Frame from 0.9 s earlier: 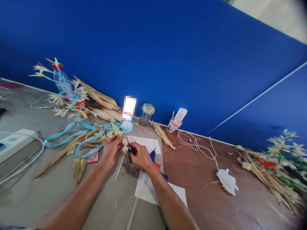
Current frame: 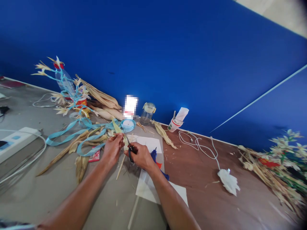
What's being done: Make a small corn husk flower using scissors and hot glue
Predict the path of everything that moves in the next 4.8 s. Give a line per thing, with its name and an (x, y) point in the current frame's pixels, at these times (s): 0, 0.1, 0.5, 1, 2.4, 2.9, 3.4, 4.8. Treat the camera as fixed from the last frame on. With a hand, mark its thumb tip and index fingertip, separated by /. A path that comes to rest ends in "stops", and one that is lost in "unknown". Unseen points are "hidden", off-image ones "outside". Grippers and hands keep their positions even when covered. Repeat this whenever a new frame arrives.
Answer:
black-handled scissors: (130, 146) (129, 147) (127, 148) (140, 140) (133, 142) (132, 142) (134, 143) (129, 144)
left hand: (126, 134)/(122, 138) (125, 133)/(122, 138) (122, 134)/(119, 139) (129, 136)/(125, 141) (129, 137)/(125, 139) (129, 138)/(126, 138) (132, 139)/(129, 140) (131, 138)/(128, 141)
right hand: (126, 152)/(126, 149) (127, 152)/(127, 150) (127, 154)/(127, 154) (132, 144)/(137, 137) (128, 150)/(129, 143) stops

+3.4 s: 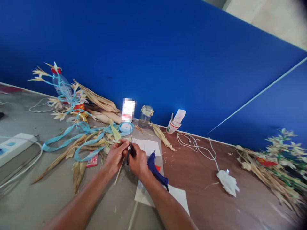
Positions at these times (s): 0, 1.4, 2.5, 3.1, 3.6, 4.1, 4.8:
black-handled scissors: (130, 147) (126, 148) (134, 145) (130, 157) (138, 151) stops
small corn husk flower piece: (129, 146) (127, 146) (129, 143) (133, 145) (131, 145) (134, 145) (137, 142)
left hand: (130, 143)/(128, 144) (129, 142)/(126, 144) (131, 143)/(128, 146) (133, 145)/(131, 150) (134, 145)/(132, 150) (136, 148)/(135, 149) (136, 145)/(136, 145)
right hand: (127, 151)/(127, 145) (128, 153)/(125, 147) (132, 150)/(135, 144) (136, 152)/(138, 151) (132, 153)/(133, 151) (136, 143)/(135, 147) (144, 138)/(142, 141)

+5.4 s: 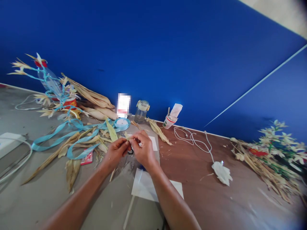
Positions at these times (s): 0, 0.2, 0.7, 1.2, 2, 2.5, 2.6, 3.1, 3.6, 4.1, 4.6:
small corn husk flower piece: (129, 138) (129, 138) (128, 138) (128, 139) (126, 141) (134, 147) (134, 147) (130, 143) (132, 145) (125, 141) (123, 141)
left hand: (131, 142)/(130, 147) (131, 142)/(131, 147) (132, 143)/(132, 148) (126, 140)/(127, 147) (126, 143)/(127, 146) (134, 148)/(133, 148) (135, 149)/(134, 149) (130, 141)/(129, 142) (132, 145)/(131, 147) (132, 144)/(129, 145) (128, 144)/(125, 144)
right hand: (133, 140)/(129, 141) (133, 139)/(129, 140) (132, 140)/(130, 142) (134, 139)/(133, 133) (129, 141)/(131, 145) (137, 150)/(137, 152) (136, 150)/(136, 152) (132, 141)/(132, 142) (134, 145)/(134, 147) (146, 149)/(146, 146) (151, 172)/(151, 165)

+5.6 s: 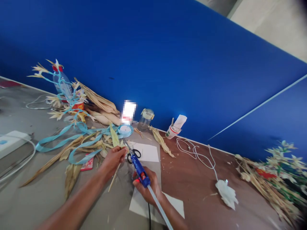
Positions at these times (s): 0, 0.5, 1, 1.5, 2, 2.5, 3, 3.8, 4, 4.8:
right hand: (134, 181)/(135, 176) (134, 179)/(137, 177) (133, 179)/(138, 178) (133, 179)/(138, 179) (133, 180)/(138, 180) (135, 178)/(140, 180) stops

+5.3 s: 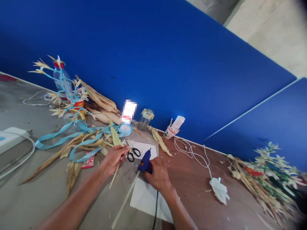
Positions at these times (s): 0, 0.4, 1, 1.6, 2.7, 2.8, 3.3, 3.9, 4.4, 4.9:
blue hot glue gun: (145, 163) (158, 170) stops
small corn husk flower piece: (129, 148) (131, 151) (137, 155) (137, 151) stops
left hand: (131, 148)/(127, 152) (137, 154)/(133, 157) (138, 156)/(138, 156) (135, 152)/(136, 155) (131, 153)/(136, 155) (131, 153)/(136, 156) (130, 153)/(135, 157) stops
right hand: (146, 171)/(148, 168) (147, 154)/(144, 157) (141, 152)/(142, 155) (145, 148)/(144, 150) (142, 149)/(141, 151) (142, 149)/(141, 151) (142, 149)/(141, 152) (141, 150)/(140, 153) (141, 151)/(140, 150) (139, 153)/(136, 154)

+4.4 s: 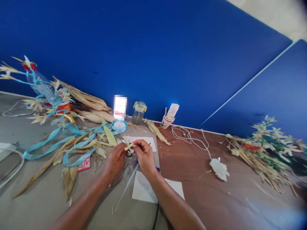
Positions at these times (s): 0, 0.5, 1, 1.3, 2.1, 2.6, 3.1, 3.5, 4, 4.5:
left hand: (126, 150)/(129, 154) (126, 150)/(130, 154) (126, 153)/(129, 156) (128, 151)/(130, 156) (127, 149)/(128, 155) (132, 148)/(130, 157) (132, 149)/(133, 154) (129, 147)/(130, 143) (131, 149)/(130, 146) (132, 150)/(131, 148)
right hand: (134, 145)/(133, 144) (132, 148)/(130, 149) (132, 150)/(129, 152) (132, 149)/(129, 148) (132, 148)/(132, 144) (132, 148)/(132, 147) (132, 148)/(132, 148) (131, 148)/(132, 149) (130, 148)/(132, 150) (136, 145)/(135, 144)

